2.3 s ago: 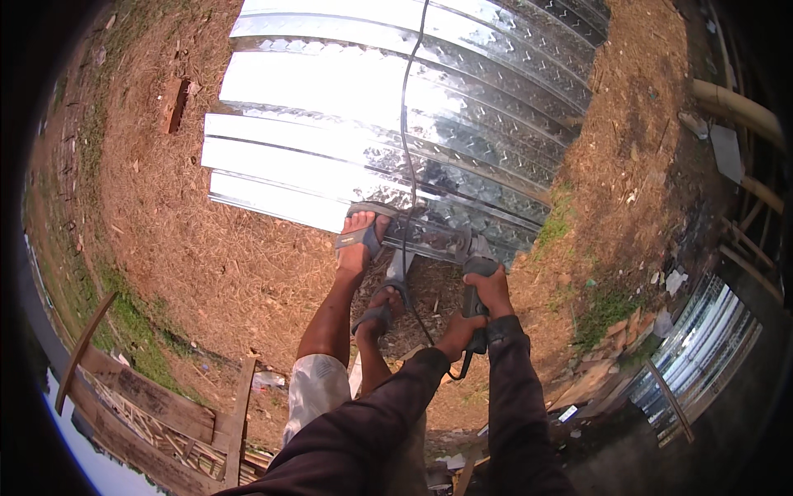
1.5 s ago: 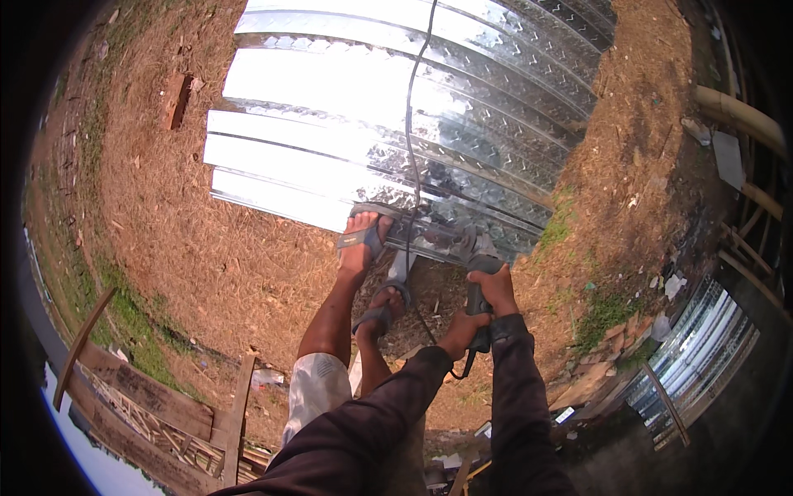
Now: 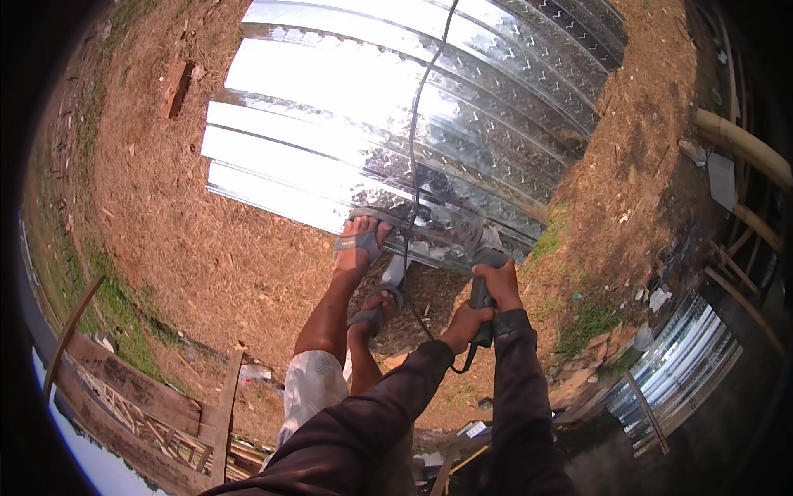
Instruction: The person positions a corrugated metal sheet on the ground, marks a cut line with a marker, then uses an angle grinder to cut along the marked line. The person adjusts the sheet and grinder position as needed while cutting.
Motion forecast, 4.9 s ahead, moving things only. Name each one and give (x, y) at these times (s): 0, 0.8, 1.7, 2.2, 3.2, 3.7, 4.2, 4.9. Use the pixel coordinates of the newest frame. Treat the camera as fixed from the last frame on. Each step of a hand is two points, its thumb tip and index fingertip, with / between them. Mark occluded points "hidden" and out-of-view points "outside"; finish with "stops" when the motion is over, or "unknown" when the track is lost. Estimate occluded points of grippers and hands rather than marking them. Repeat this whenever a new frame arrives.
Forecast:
corded angle grinder: (484, 280) (491, 272) (494, 269) (497, 261) (492, 266) (493, 264) (498, 257) (504, 249)
left hand: (494, 311)/(491, 306) (502, 305)/(495, 300) (504, 302)/(500, 297) (507, 296)/(505, 286) (503, 298)/(499, 290) (505, 295)/(502, 290) (511, 288)/(508, 283) (517, 280)/(514, 277)
right hand: (477, 268)/(500, 256) (483, 258)/(507, 250) (485, 256)/(505, 246) (490, 247)/(508, 235) (486, 252)/(507, 243) (487, 249)/(505, 240) (491, 241)/(508, 231) (497, 233)/(512, 225)

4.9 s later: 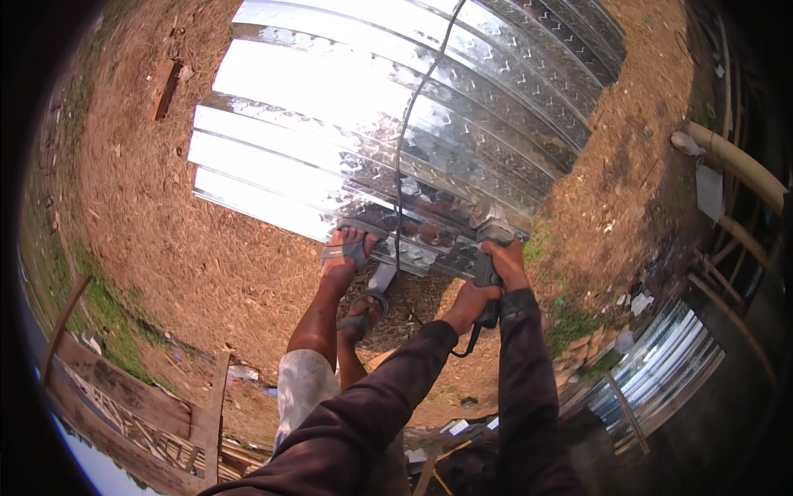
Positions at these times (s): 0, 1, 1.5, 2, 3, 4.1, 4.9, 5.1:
corded angle grinder: (489, 260) (516, 251) (500, 249) (495, 246) (495, 237) (499, 232) stops
left hand: (501, 293)/(498, 288) (530, 290)/(514, 282) (522, 279)/(513, 279) (515, 274)/(509, 275) (514, 260)/(509, 266) (518, 253)/(515, 258) stops
right hand: (483, 245)/(497, 236) (515, 236)/(516, 227) (492, 237)/(496, 233) (487, 234)/(499, 229) (487, 226)/(505, 227) (490, 218)/(508, 220) stops

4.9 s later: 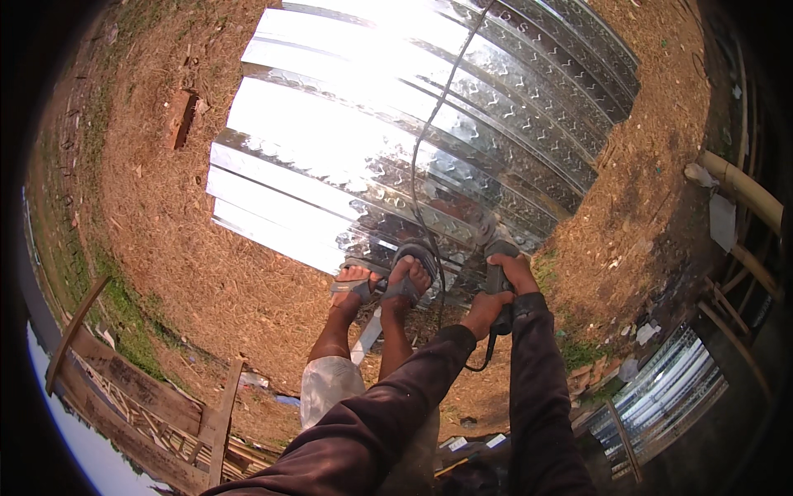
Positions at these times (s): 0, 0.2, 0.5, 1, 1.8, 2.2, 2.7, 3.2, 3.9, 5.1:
corded angle grinder: (497, 270) (497, 270) (503, 265) (505, 261) (509, 256) (513, 249) (516, 245) (515, 244) (509, 254) (524, 319)
left hand: (511, 296)/(509, 299) (511, 294)/(509, 298) (515, 291)/(514, 294) (518, 288)/(517, 290) (523, 282)/(520, 285) (527, 277)/(525, 280) (530, 272)/(529, 276) (529, 270)/(529, 273) (523, 279)/(521, 280) (529, 362)/(507, 345)
right hand: (491, 258)/(514, 255) (490, 258)/(508, 255) (495, 253)/(503, 253) (499, 249)/(502, 248) (503, 241)/(504, 243) (507, 236)/(507, 238) (510, 232)/(510, 234) (510, 231)/(510, 234) (504, 240)/(506, 243) (527, 305)/(528, 295)

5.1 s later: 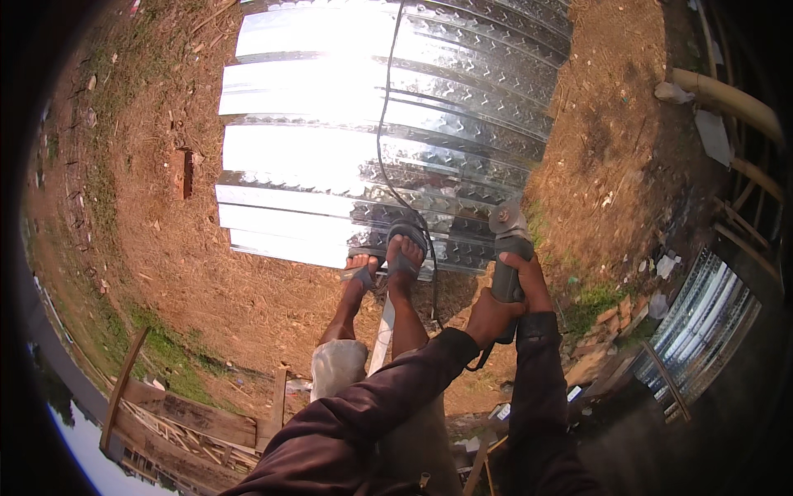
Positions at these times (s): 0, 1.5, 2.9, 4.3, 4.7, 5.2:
corded angle grinder: (509, 267) (501, 230) (514, 311) (493, 198) (493, 187) (492, 186)
left hand: (522, 306)/(503, 295) (467, 274)/(462, 274) (460, 367)/(455, 357) (502, 221)/(502, 213) (503, 215)/(504, 209) (502, 213)/(503, 207)
right hand: (506, 253)/(509, 244) (499, 208)/(505, 194) (527, 294)/(532, 282) (484, 184)/(499, 166) (485, 178)/(500, 163) (483, 178)/(500, 163)

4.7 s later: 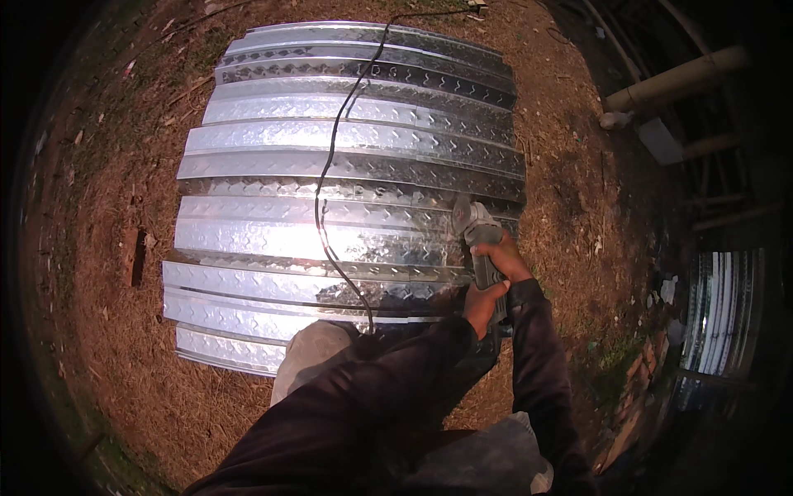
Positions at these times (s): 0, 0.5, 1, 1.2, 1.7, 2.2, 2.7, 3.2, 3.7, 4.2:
corded angle grinder: (484, 258) (483, 259) (483, 258) (482, 256) (484, 255) (482, 254) (482, 253) (482, 252) (486, 239) (483, 241)
right hand: (473, 250)/(484, 233) (471, 250)/(484, 233) (470, 249)/(483, 233) (471, 250)/(485, 233) (472, 248)/(489, 233) (471, 248)/(486, 231) (469, 245)/(485, 227) (468, 248)/(484, 229) (474, 233)/(489, 212) (471, 238)/(482, 215)

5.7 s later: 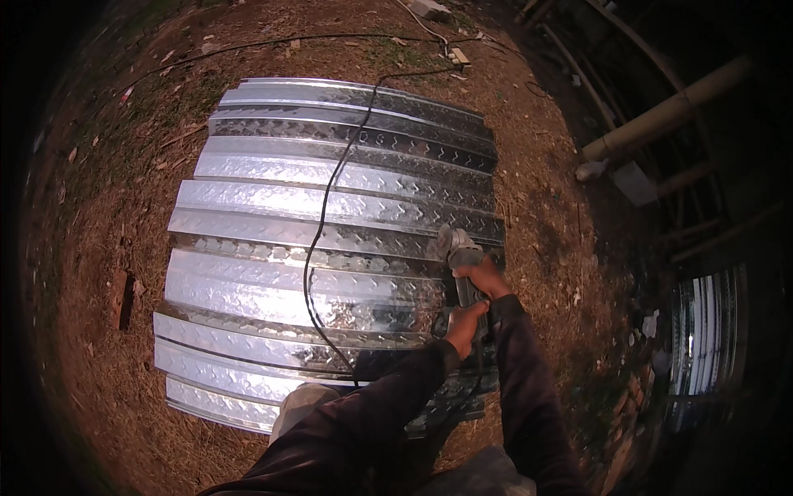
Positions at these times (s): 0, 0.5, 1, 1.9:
corded angle grinder: (467, 279) (467, 275) (468, 267) (468, 263)
left hand: (483, 304)/(485, 310) (481, 302)/(486, 303) (485, 290)/(486, 296) (485, 287)/(489, 291)

